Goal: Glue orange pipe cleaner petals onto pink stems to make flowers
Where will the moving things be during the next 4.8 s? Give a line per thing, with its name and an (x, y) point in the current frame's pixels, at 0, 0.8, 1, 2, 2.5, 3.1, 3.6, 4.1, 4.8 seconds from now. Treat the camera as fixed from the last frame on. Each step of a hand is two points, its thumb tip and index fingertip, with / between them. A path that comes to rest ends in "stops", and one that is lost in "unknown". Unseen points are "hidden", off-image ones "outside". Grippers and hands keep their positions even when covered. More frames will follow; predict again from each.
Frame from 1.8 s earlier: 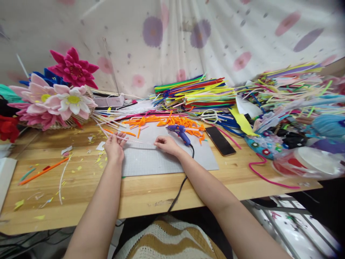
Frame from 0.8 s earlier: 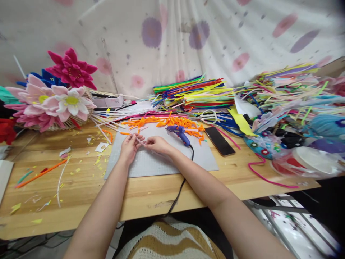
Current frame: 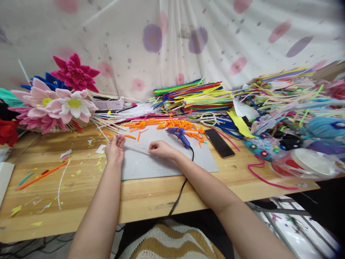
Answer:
pink pipe cleaner stem: (136, 150) (140, 151) (137, 147) (143, 153) (138, 157) (133, 161) (133, 161) (134, 160) (132, 163)
left hand: (116, 136)/(118, 136) (132, 128)/(134, 128) (130, 127)/(132, 128) (131, 131)/(134, 132) (137, 132)/(139, 132) (139, 131)/(140, 132) (139, 130)/(141, 131) (138, 130)/(141, 132) (136, 132)/(139, 132)
right hand: (150, 151)/(150, 153) (147, 145)/(152, 148) (148, 143)/(154, 147) (149, 129)/(149, 132) (188, 116)/(186, 117) (186, 118)/(185, 118) (188, 117)/(186, 117) (209, 119)/(207, 119) (198, 131)/(194, 126)

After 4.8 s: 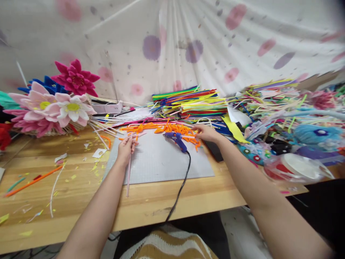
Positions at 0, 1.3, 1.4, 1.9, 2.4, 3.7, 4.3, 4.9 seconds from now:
orange pipe cleaner petal: (196, 141) (198, 153) (190, 157) (153, 153) (138, 147) (134, 141) stops
blue hot glue gun: (177, 139) (177, 139) (177, 139) (177, 139) (177, 139) (161, 137) stops
left hand: (134, 136)/(137, 137) (140, 140)/(139, 143) (146, 141)/(144, 146) (153, 150)/(150, 150) (138, 140)/(137, 143) (137, 137)/(134, 138) stops
right hand: (195, 136)/(191, 131) (202, 155)/(197, 146) (195, 158)/(190, 150) (160, 152)/(160, 147) (179, 143)/(183, 141) (156, 140)/(158, 146) stops

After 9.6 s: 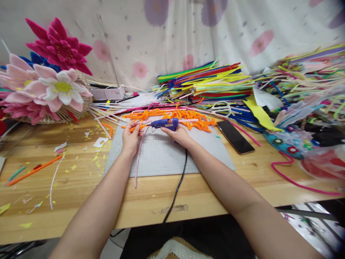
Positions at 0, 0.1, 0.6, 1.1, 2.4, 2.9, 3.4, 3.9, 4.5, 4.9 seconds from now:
pink pipe cleaner stem: (138, 158) (138, 158) (138, 158) (138, 158) (138, 158) (138, 158) (138, 158) (159, 159) (165, 146) (172, 157)
orange pipe cleaner petal: (135, 128) (136, 128) (135, 128) (135, 128) (131, 127) (124, 129) (125, 129) (125, 128) (142, 133) (141, 133)
left hand: (141, 125)/(139, 124) (141, 125)/(138, 124) (140, 124)/(138, 124) (140, 124)/(138, 124) (135, 123)/(132, 123) (128, 123)/(124, 124) (129, 124)/(125, 126) (127, 125)/(125, 125) (139, 130)/(140, 129) (138, 130)/(139, 129)
right hand: (162, 128)/(165, 132) (162, 128)/(166, 133) (162, 127)/(165, 132) (162, 127)/(166, 133) (167, 126)/(173, 127) (174, 141)/(183, 132) (143, 143)/(151, 138) (146, 135)/(145, 136) (155, 138)/(154, 140) (155, 139)/(154, 140)

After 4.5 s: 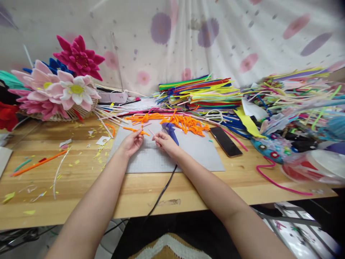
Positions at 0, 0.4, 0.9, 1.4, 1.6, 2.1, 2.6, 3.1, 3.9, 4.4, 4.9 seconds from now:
pink pipe cleaner stem: (163, 146) (168, 156) (154, 135) (152, 137) (151, 138) (151, 139) (151, 138) (155, 137) (156, 137) (171, 159) (169, 159)
orange pipe cleaner petal: (143, 133) (141, 133) (144, 134) (143, 135) (142, 135) (142, 135) (142, 134) (147, 131) (147, 131) (147, 125) (144, 128)
left hand: (140, 131)/(142, 129) (139, 130)/(140, 129) (142, 131)/(144, 130) (143, 131)/(143, 131) (143, 131)/(141, 132) (142, 131)/(143, 131) (140, 130)/(143, 130) (147, 132)/(150, 129) (147, 131)/(151, 129) (148, 131)/(151, 130) (150, 130)/(151, 131)

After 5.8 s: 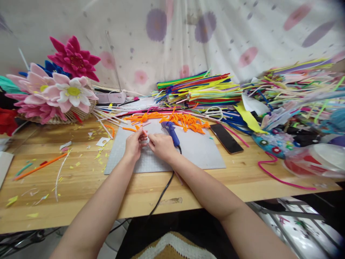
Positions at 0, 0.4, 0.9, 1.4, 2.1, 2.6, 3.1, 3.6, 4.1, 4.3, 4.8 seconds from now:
pink pipe cleaner stem: (151, 140) (167, 161) (167, 161) (167, 162) (168, 161) (169, 161) (168, 161) (166, 158) stops
left hand: (143, 128)/(146, 131) (149, 131)/(149, 131) (151, 132)/(151, 132) (150, 131)/(151, 132) (150, 129)/(150, 133) (152, 130)/(152, 132) (150, 130)/(150, 132) (145, 126)/(150, 127) (151, 131)/(150, 131) stops
right hand: (149, 142)/(148, 138) (149, 136)/(149, 139) stops

